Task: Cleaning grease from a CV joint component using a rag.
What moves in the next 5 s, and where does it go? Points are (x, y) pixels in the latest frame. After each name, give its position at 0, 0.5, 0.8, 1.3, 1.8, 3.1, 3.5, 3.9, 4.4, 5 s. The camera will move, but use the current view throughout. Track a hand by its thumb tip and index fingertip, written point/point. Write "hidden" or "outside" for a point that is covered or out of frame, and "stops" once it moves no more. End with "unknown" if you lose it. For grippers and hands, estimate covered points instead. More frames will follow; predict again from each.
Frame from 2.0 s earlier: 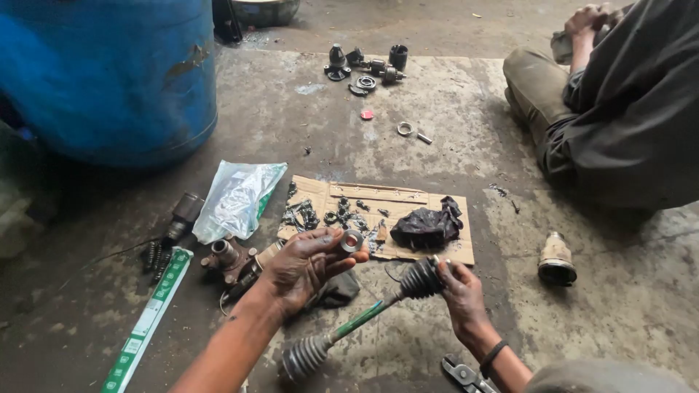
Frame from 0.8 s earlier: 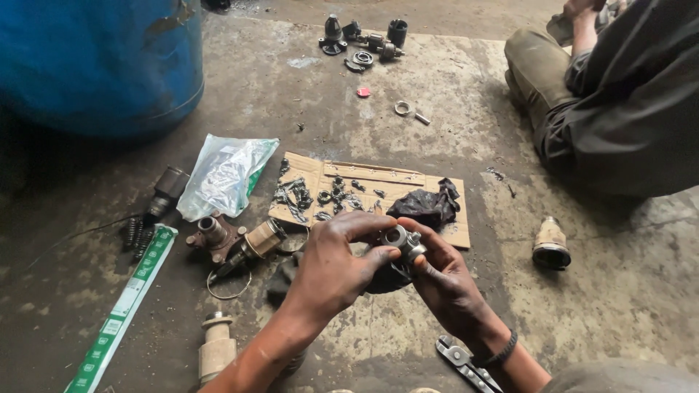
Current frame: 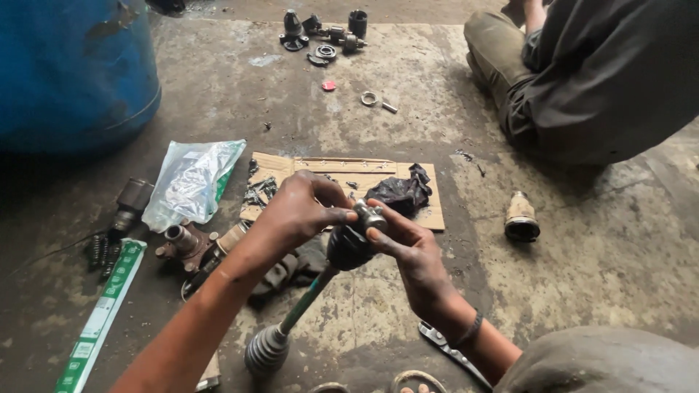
green CV axle shaft with black boots: (305, 301) (298, 309) (350, 271) (380, 256) (353, 310) (349, 305) (338, 283) (348, 278) (351, 298) (357, 306)
shiny steel roller ring: (359, 210) (362, 214) (367, 228) (383, 222) hidden hidden hidden hidden hidden hidden
grey-green cloth: (293, 269) (293, 269) (293, 269) (293, 269) (279, 264) (282, 244) (288, 231) (292, 235) (307, 236) (300, 256)
left hand: (351, 219)/(348, 209) (354, 226)/(354, 226) (356, 242)/(353, 209) (379, 238)/(376, 217) (319, 268)/(315, 265) (269, 201)/(266, 198) (274, 186)/(276, 169) (286, 186)/(283, 168) (308, 220)/(313, 204) (315, 233)/(319, 214)
right hand: (372, 235)/(369, 202) (370, 238)/(367, 204) (386, 253)/(371, 208) (397, 245)/(376, 204) (435, 263)/(432, 262) (428, 242)/(431, 237) (365, 255)/(367, 243) (372, 292)/(379, 262) (377, 296)/(383, 291) (375, 306)/(371, 292)

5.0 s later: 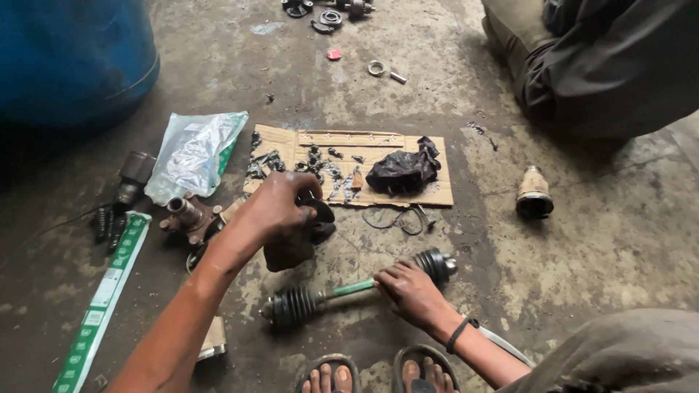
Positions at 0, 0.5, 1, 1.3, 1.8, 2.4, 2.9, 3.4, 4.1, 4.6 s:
green CV axle shaft with black boots: (358, 287) (347, 289) (349, 282) (346, 279) (347, 276) (345, 276) (343, 266) (343, 273) (341, 266) (346, 277)
left hand: (312, 213)/(316, 193) (309, 214)/(312, 197) (307, 211)/(309, 195) (295, 205)/(300, 190) (296, 206)/(296, 190) (305, 219)/(303, 202) (293, 209)/(303, 190) (298, 217)/(305, 200) (302, 228)/(305, 210) (302, 228)/(304, 210)
right hand: (377, 287)/(373, 273) (351, 305)/(353, 278) (353, 288)/(356, 264) (371, 287)/(355, 265) (374, 276)/(357, 263) (363, 292)/(352, 262) (357, 267)/(359, 243) (367, 276)/(355, 253) (362, 275)/(353, 249) (371, 266)/(362, 265)

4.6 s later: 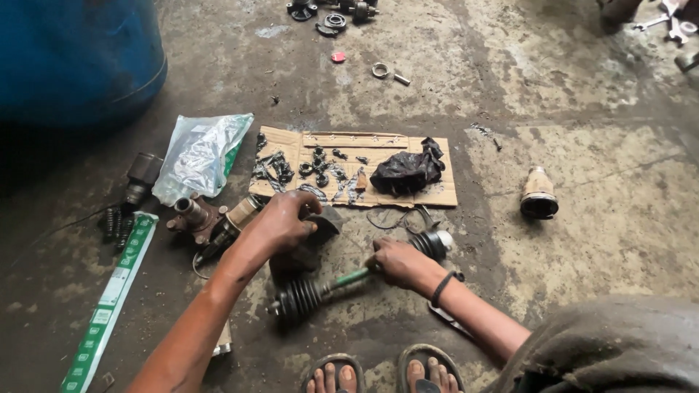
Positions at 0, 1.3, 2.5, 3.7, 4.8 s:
green CV axle shaft with black boots: (356, 276) (380, 264) (383, 265) (384, 269) (380, 262)
left hand: (315, 226)/(316, 210) (318, 229)/(319, 213) (320, 237)/(320, 225) (323, 239)/(322, 233) (326, 235)/(323, 228)
right hand: (381, 266)/(372, 264) (423, 252)/(413, 240) (448, 202)/(443, 205) (449, 216)/(456, 228) (448, 209)/(459, 230)

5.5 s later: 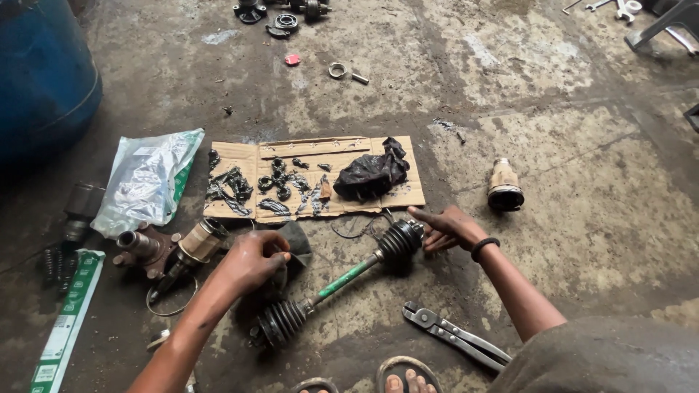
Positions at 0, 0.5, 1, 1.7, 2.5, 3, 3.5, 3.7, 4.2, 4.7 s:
grey-green cloth: (284, 262) (287, 250) (336, 235) (327, 270) (331, 265) stops
left hand: (287, 258)/(284, 250) (284, 244)/(298, 204) (343, 294)/(351, 262) (252, 180)/(254, 168) (271, 180)/(258, 171) (285, 190)/(284, 191) (290, 190)/(285, 194) (281, 189)/(274, 194) (277, 191)/(273, 187) (294, 186)/(286, 191)
right hand: (413, 211)/(431, 236) (308, 256)/(297, 211) (351, 214)/(368, 196) (332, 249)/(336, 247) (401, 147)/(407, 153) (398, 149)/(406, 152) (394, 156)/(399, 159) (401, 153)/(401, 158) (396, 161)/(403, 163) (399, 153)/(400, 154)

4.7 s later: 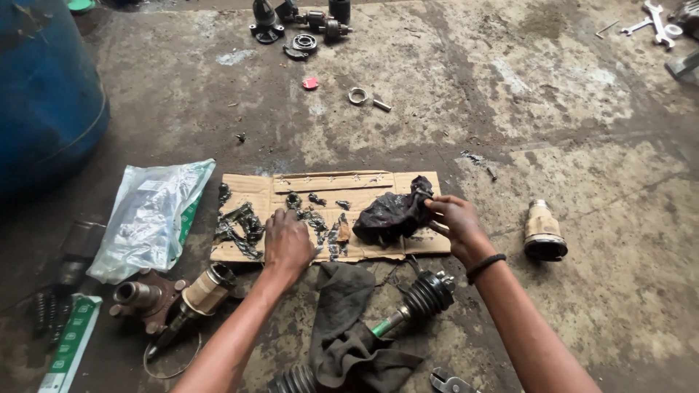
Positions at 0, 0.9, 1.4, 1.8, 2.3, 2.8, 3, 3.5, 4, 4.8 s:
greasy purple-black rag: (393, 215) (398, 201) (391, 208) (390, 205) (395, 210) (399, 206) stops
small grease-covered joint roller: hidden hidden hidden hidden (319, 209) (378, 225) (377, 223) (375, 217) (388, 219) hidden
left hand: (308, 235)/(299, 239) (306, 239)/(299, 240) (299, 237)/(291, 240) (297, 241)/(289, 239) (322, 215)/(322, 218) (375, 224)/(385, 214) (372, 232)/(385, 221) (374, 239)/(390, 225) (382, 239)/(386, 235) (383, 224)/(386, 207)
right hand: (428, 203)/(428, 203) (425, 171)/(430, 140) (394, 233)/(400, 224) (404, 211)/(404, 208) (412, 216)/(411, 218) (392, 239)/(392, 215) (391, 226)/(392, 209) (392, 223)/(391, 212) (410, 219)/(410, 211) (415, 217)/(415, 207)

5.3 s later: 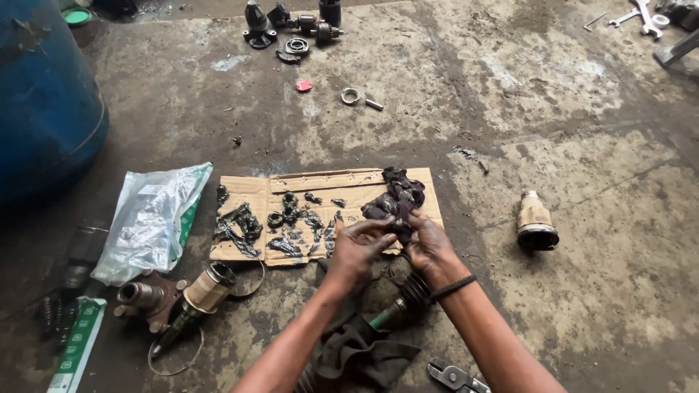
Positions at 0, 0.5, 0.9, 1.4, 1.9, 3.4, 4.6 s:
left hand: (391, 239)/(391, 225) (362, 229)/(363, 219) (373, 221)/(374, 207) (376, 221)/(376, 203) (370, 228)/(376, 220) (354, 218)/(358, 220) (402, 234)/(391, 201)
right hand: (409, 215)/(403, 206) (413, 204)/(410, 195) (402, 217)/(405, 211) (394, 214)/(395, 206) (395, 214)/(389, 206) (392, 229)/(388, 223) (410, 210)/(406, 207)

